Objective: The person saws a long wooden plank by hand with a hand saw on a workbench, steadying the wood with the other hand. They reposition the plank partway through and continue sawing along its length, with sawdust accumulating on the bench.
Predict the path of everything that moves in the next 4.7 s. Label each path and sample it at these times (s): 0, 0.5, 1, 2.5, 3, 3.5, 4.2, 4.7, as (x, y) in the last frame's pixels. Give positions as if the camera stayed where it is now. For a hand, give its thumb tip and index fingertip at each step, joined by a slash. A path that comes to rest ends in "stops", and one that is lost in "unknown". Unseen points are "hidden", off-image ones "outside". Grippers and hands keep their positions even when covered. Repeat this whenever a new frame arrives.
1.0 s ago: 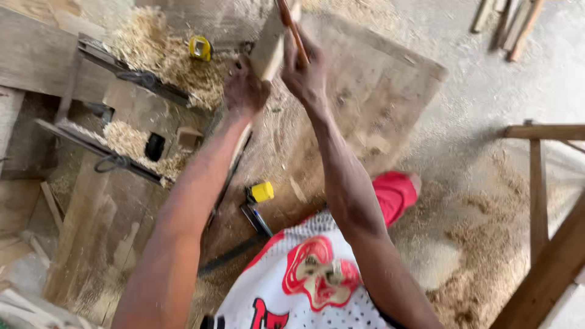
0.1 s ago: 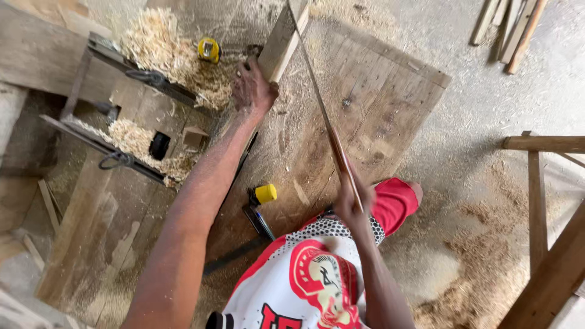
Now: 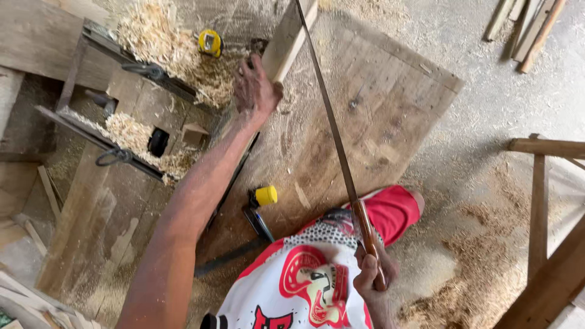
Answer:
hand saw with wooden handle: (342, 160) (329, 107) (310, 30) (340, 144) (315, 36) (305, 21) (305, 21) (326, 98)
left hand: (274, 82)/(253, 45) (269, 78)/(252, 44) (266, 78)/(252, 49) (275, 74)/(254, 47) (268, 80)/(255, 51) (270, 79)/(252, 50) (272, 80)/(256, 53) (272, 89)/(253, 57)
right hand: (364, 221)/(363, 199) (343, 161)/(348, 136) (309, 49)/(313, 26) (357, 200)/(361, 178) (322, 83)/(324, 60) (311, 57)/(314, 36) (309, 42)/(312, 20) (346, 145)/(340, 125)

